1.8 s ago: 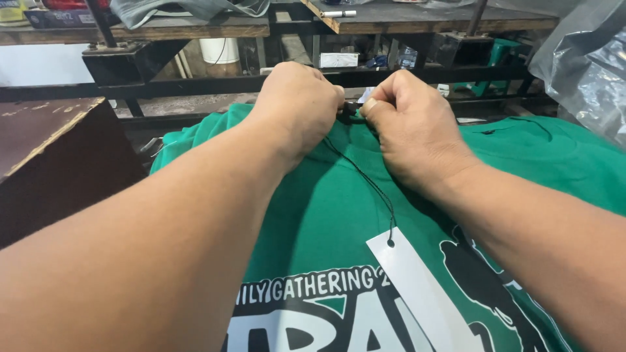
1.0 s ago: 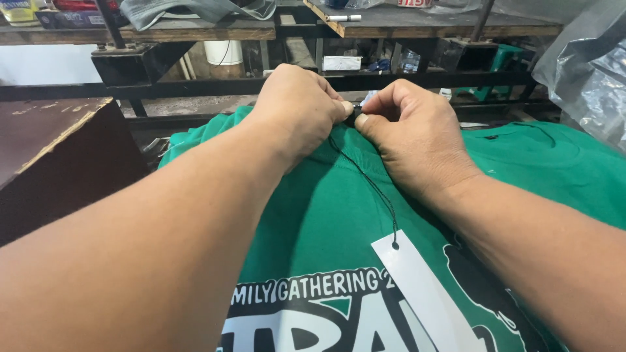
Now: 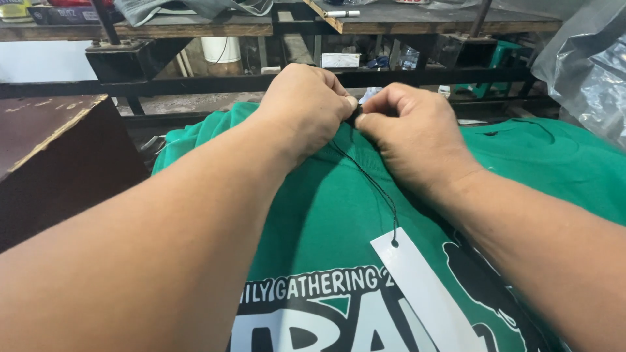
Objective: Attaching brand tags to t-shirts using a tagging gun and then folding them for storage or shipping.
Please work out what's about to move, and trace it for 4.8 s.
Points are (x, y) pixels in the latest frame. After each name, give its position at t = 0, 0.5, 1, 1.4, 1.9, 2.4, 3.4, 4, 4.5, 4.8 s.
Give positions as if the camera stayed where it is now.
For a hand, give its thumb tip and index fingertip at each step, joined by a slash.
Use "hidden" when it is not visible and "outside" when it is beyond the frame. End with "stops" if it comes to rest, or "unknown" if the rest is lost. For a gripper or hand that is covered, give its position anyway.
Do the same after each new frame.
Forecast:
left hand: (348, 107)/(349, 114) (338, 105)/(333, 110) (313, 118)/(328, 128) (313, 121)/(325, 122) (315, 124)/(326, 122) (341, 106)/(341, 116) (349, 110)/(349, 111) (310, 129)/(318, 137) (313, 122)/(318, 136) (354, 95)/(347, 111)
right hand: (362, 123)/(360, 123) (360, 113)/(359, 122) (361, 118)/(355, 119) (356, 122)/(358, 126) (355, 118)/(355, 122) (363, 121)/(359, 122) (358, 117)/(362, 124) (356, 120)/(359, 127) (361, 110)/(360, 117) (374, 99)/(375, 113)

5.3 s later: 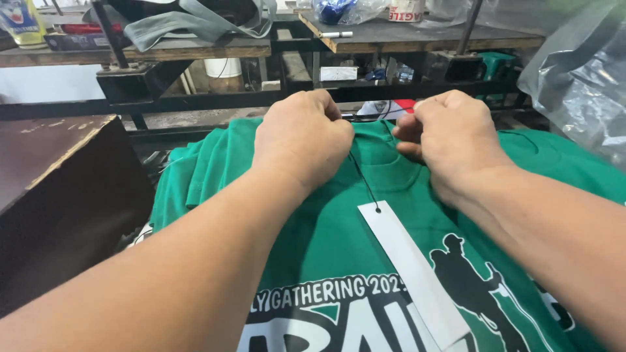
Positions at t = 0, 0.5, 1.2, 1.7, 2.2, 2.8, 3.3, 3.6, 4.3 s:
green printed t-shirt: (347, 269) (383, 277) (383, 277) (383, 277) (383, 277) (399, 284) (398, 285) (391, 277) (395, 273)
white hang tag with black string: (413, 274) (399, 220) (394, 149) (399, 152) (406, 165) stops
left hand: (333, 128)/(338, 132) (339, 139)/(342, 137) (371, 181)/(353, 115) (410, 258)/(378, 227) outside/(416, 248) outside/(445, 272) outside/(427, 249) outside/(475, 307) outside
right hand: (423, 112)/(413, 111) (468, 132)/(455, 135) (532, 168)/(526, 182) (551, 189)/(541, 179) (470, 224)/(457, 195) (472, 238)/(483, 196) (436, 247)/(435, 185) (426, 227)/(423, 180) (433, 201)/(421, 160)

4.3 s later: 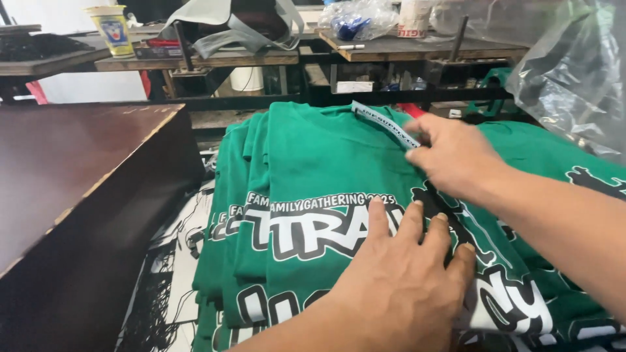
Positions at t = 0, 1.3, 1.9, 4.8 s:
green printed t-shirt: (386, 215) (402, 199) (393, 188) outside
white hang tag with black string: (386, 125) (372, 131) (372, 120) hidden
left hand: (467, 302)/(467, 242) (444, 238)/(441, 216) (463, 276)/(478, 195) outside
right hand: (411, 155)/(405, 129) (427, 24)/(346, 115) (289, 110)/(280, 142) unknown

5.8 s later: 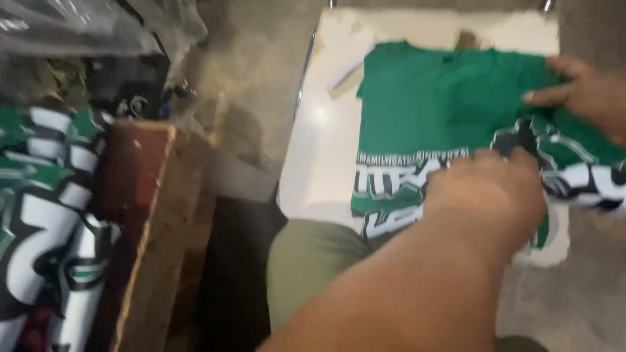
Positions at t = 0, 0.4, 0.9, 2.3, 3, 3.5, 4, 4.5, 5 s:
green printed t-shirt: (469, 147) (458, 134) (450, 122) (451, 121) outside hidden hidden hidden hidden
left hand: (513, 185)/(514, 174) (502, 206)/(511, 191) (491, 156)/(510, 145) (270, 161)/(280, 103) unknown
right hand: (542, 105)/(536, 84) (517, 101)/(540, 55) (521, 74)/(527, 37) (424, 224)/(415, 173) outside unknown

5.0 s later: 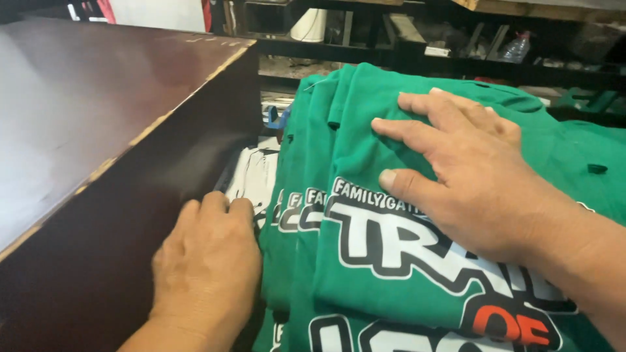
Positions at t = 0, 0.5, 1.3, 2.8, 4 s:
white hang tag with black string: hidden hidden (257, 159) (242, 67) (583, 152)
left hand: (231, 229)/(240, 222) (266, 193)/(241, 197) (225, 173)/(232, 180) (223, 170)/(243, 189) (478, 136)/(463, 156)
right hand: (388, 174)/(374, 125) (390, 174)/(375, 127) (380, 172)/(373, 133) (274, 98)/(273, 96) (594, 166)/(561, 148)

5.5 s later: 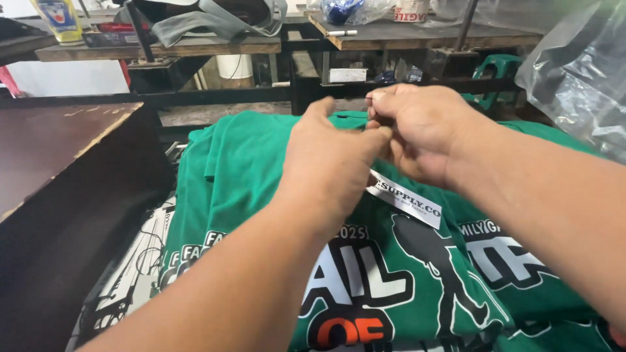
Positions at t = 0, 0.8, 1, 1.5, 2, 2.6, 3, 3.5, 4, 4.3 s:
white hang tag with black string: (399, 198) (338, 250) (338, 260) (332, 269) (330, 263) (328, 261) (334, 273) (334, 269) (324, 266) (324, 268)
left hand: (386, 139)/(341, 101) (316, 195)/(300, 170) (327, 171)/(308, 158) (328, 126)/(335, 129) (294, 99)/(305, 119) (307, 115)/(313, 105) (320, 91)/(317, 99) (308, 107)/(314, 104) (319, 110)/(325, 113) (316, 114)/(329, 114)
right hand: (377, 98)/(369, 98) (410, 137)/(399, 129) (402, 119)/(399, 118) (347, 116)/(350, 93) (342, 139)/(337, 96) (357, 118)/(351, 111) (359, 129)/(353, 117) (351, 124)/(347, 118) (352, 123)/(346, 123) (350, 118)/(344, 119)

